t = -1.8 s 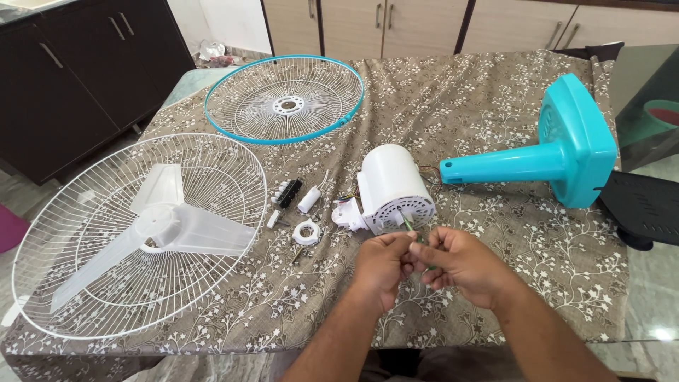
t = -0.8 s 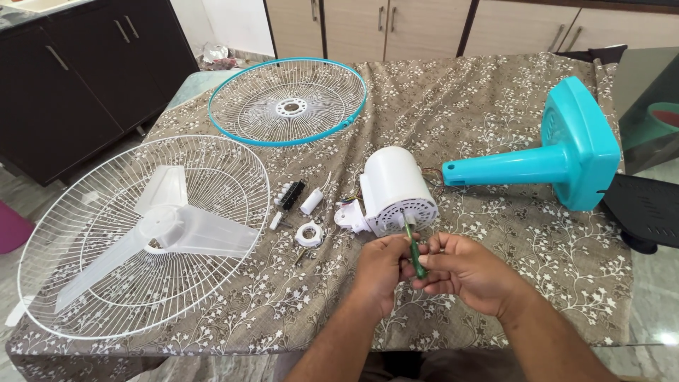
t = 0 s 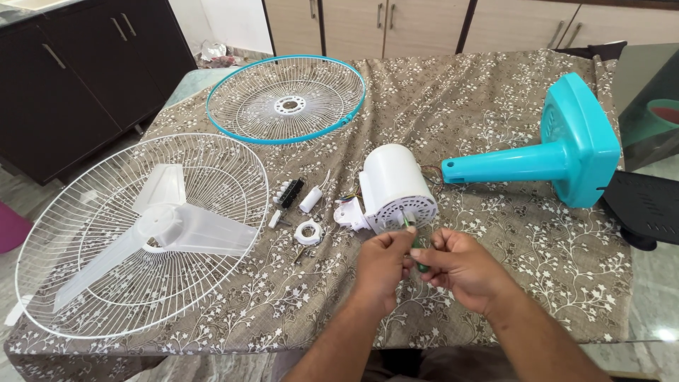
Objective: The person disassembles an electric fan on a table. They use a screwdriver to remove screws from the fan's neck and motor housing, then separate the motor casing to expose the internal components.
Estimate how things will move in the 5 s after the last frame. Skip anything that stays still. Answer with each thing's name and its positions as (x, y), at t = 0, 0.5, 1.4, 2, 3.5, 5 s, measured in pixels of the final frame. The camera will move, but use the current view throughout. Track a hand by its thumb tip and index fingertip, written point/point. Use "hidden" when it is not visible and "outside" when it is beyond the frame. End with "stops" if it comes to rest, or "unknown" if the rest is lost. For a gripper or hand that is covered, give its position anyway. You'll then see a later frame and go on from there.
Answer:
green-handled screwdriver: (415, 248) (413, 250) (414, 250) (416, 250) (362, 229) (362, 230)
left hand: (409, 231)/(412, 243) (405, 233)/(416, 236) (409, 233)/(413, 232) (408, 234)/(413, 233) (379, 236)/(357, 208) (380, 237)/(357, 206)
right hand: (418, 250)/(436, 247) (423, 248)/(430, 249) (419, 249)/(423, 252) (419, 246)/(427, 251) (400, 216)/(406, 209) (400, 216)/(401, 210)

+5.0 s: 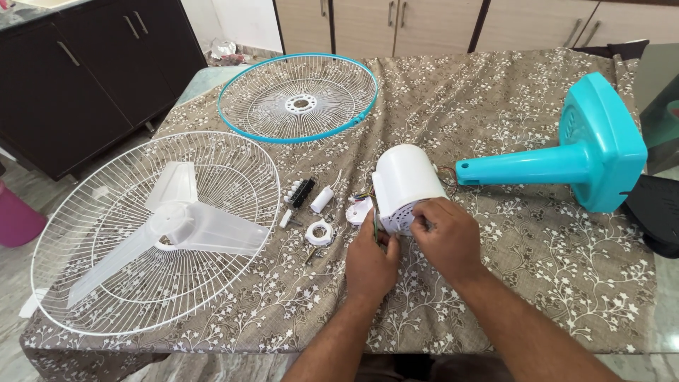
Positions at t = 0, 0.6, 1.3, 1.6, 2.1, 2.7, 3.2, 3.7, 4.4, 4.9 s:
green-handled screwdriver: (377, 232) (376, 232) (378, 233) (376, 234) (384, 242) (358, 250) (291, 250) (294, 258) (297, 269) (297, 269)
round white perforated motor cover: (406, 218) (406, 218) (406, 218) (406, 218) (406, 218) (406, 218) (406, 218) (406, 218) (438, 206) (434, 208)
left hand: (395, 240)/(372, 207) (395, 240)/(374, 207) (396, 239)/(374, 209) (393, 237)/(378, 217) (396, 232)/(390, 251) (372, 250)/(371, 257) (305, 250)/(296, 250) (311, 251)/(300, 238) (414, 234)/(403, 188) (412, 238)/(408, 198)
right hand: (416, 218)/(417, 213) (416, 213)/(422, 207) (419, 218)/(420, 209) (410, 229)/(413, 221) (402, 267)/(405, 263) (400, 262)/(412, 255) (416, 248)/(434, 234) (434, 235)/(458, 223) (421, 229)/(428, 189) (428, 230)/(421, 199)

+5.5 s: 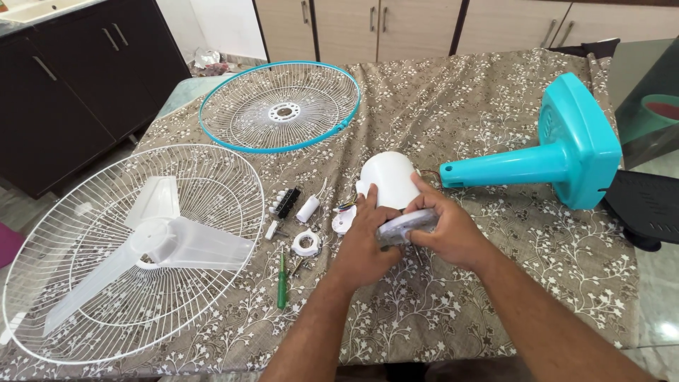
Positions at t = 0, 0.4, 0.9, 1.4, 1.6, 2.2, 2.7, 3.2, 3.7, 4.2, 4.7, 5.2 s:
round white perforated motor cover: (406, 225) (406, 227) (404, 227) (405, 228) (407, 228) (408, 231) (405, 232) (404, 230) (403, 229) (406, 232) (406, 232) (406, 250)
white plastic motor housing: (389, 181) (392, 183) (394, 185) (398, 185) (398, 185) (403, 187) (401, 188) (396, 188) (399, 186) (401, 184) (400, 183) (397, 189)
left hand: (397, 251)/(400, 216) (390, 249)/(383, 210) (393, 248)/(370, 233) (404, 256)/(364, 217) (405, 257)/(366, 217) (402, 259)/(367, 216) (421, 272)/(358, 220) (419, 262)/(353, 224) (421, 267)/(355, 218) (422, 267)/(361, 220) (423, 268)/(360, 227) (423, 266)/(374, 247)
right hand: (408, 235)/(408, 198) (420, 227)/(428, 202) (447, 210)/(431, 215) (445, 212)/(433, 216) (437, 223)/(432, 208) (431, 231)/(438, 222) (441, 227)/(440, 227) (421, 237)/(429, 220) (414, 243)/(427, 231) (414, 244)/(423, 229) (422, 246)/(428, 230) (419, 255)/(418, 235)

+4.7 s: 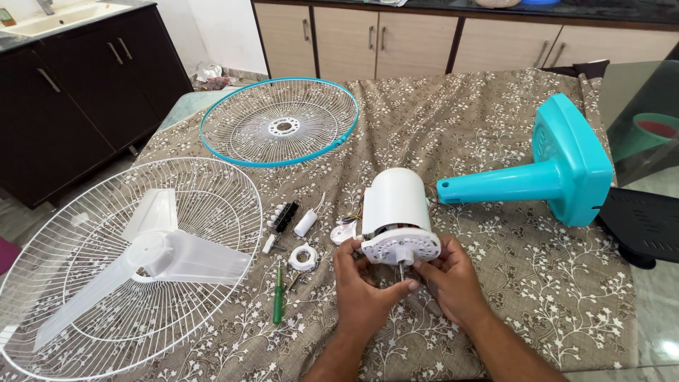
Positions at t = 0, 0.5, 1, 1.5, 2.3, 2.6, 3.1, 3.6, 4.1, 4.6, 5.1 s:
round white perforated motor cover: (402, 248) (402, 266) (411, 293) (497, 228) (543, 251) stops
white plastic motor housing: (396, 199) (393, 205) (393, 205) (393, 205) (393, 205) (391, 206) (401, 209) (418, 207) stops
metal fan motor with shaft and neck bracket: hidden (398, 237) (398, 237) (397, 238) (397, 239) (394, 241) (413, 243) (427, 240) (423, 242) stops
left hand: (419, 284)/(357, 242) (419, 282)/(371, 262) (396, 291)/(399, 287) (409, 279)/(396, 285) (385, 276)/(372, 270) (309, 290)/(297, 282) (338, 284)/(326, 281) (362, 239)/(374, 245) (368, 236)/(378, 230) (377, 243)/(373, 225) (385, 247)/(350, 221)
right hand: (418, 261)/(424, 245) (415, 270)/(414, 251) (419, 274)/(415, 273) (524, 229)/(529, 223) (419, 262)/(423, 273) (389, 271)/(395, 284) (426, 262)/(420, 275) (438, 263)/(428, 271) (431, 266)/(423, 276) (454, 254)/(472, 253) (441, 234)/(449, 220)

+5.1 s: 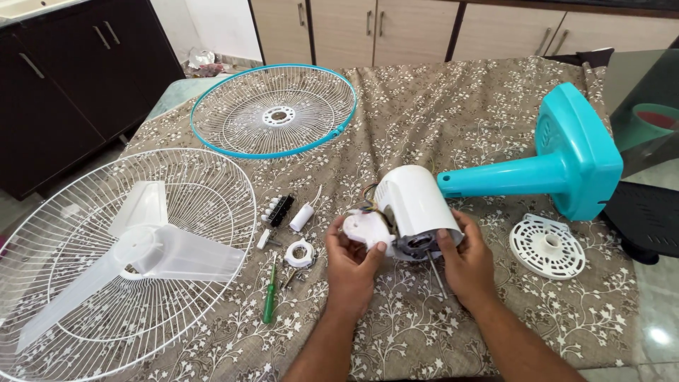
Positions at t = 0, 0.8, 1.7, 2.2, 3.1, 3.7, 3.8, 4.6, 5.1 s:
white plastic motor housing: (416, 203) (402, 207) (401, 208) (402, 209) (419, 217) (431, 229) (430, 228) (416, 230) (411, 228)
metal fan motor with shaft and neck bracket: (422, 245) (414, 246) (412, 249) (412, 252) (417, 266) (416, 274) (413, 271) hidden hidden
left hand: (383, 245)/(347, 217) (392, 246)/(346, 222) (383, 254)/(334, 217) (385, 254)/(333, 215) (387, 259)/(330, 213) (387, 245)/(341, 213) (382, 248)/(341, 212) (395, 278)/(375, 257) (377, 273)/(372, 250)
right hand: (441, 231)/(449, 216) (440, 217)/(426, 221) (411, 230)/(429, 211) (414, 229)/(432, 211) (472, 216)/(441, 215) (480, 218)/(449, 208) (480, 220)/(451, 210) (468, 223)/(459, 193) (451, 234)/(457, 188)

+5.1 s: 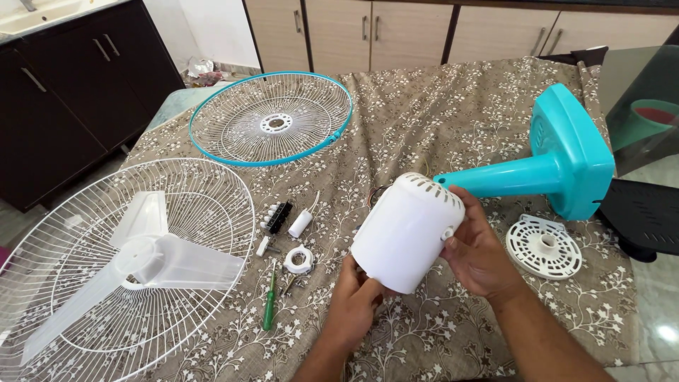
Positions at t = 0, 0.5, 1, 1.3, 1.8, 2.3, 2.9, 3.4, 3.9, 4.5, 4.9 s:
white plastic motor housing: (407, 232) (469, 195) (511, 200) (503, 209) (447, 254) (413, 243) (317, 189) (309, 174) (318, 171) (365, 165) (365, 165)
metal fan motor with shaft and neck bracket: hidden (388, 249) (399, 260) (400, 260) (378, 257) (372, 280) (363, 314) (363, 314) (363, 314) (363, 314) (407, 273)
left hand: (376, 279)/(370, 255) (373, 282)/(358, 260) (380, 291)/(364, 260) (371, 289)/(368, 262) (395, 277)/(384, 237) (365, 255)/(366, 225) (296, 215)/(323, 222) (305, 202)/(320, 204) (294, 208)/(307, 205) (345, 255)/(340, 250) (396, 296)/(377, 292)
right hand: (448, 237)/(453, 191) (516, 205)/(512, 165) (566, 200)/(531, 175) (558, 209)/(517, 186) (490, 217)/(450, 220) (466, 213)/(436, 217) (431, 252)/(436, 248) (404, 277)/(408, 274) (413, 269)/(418, 265) (447, 246)/(452, 245) (459, 260)/(456, 264)

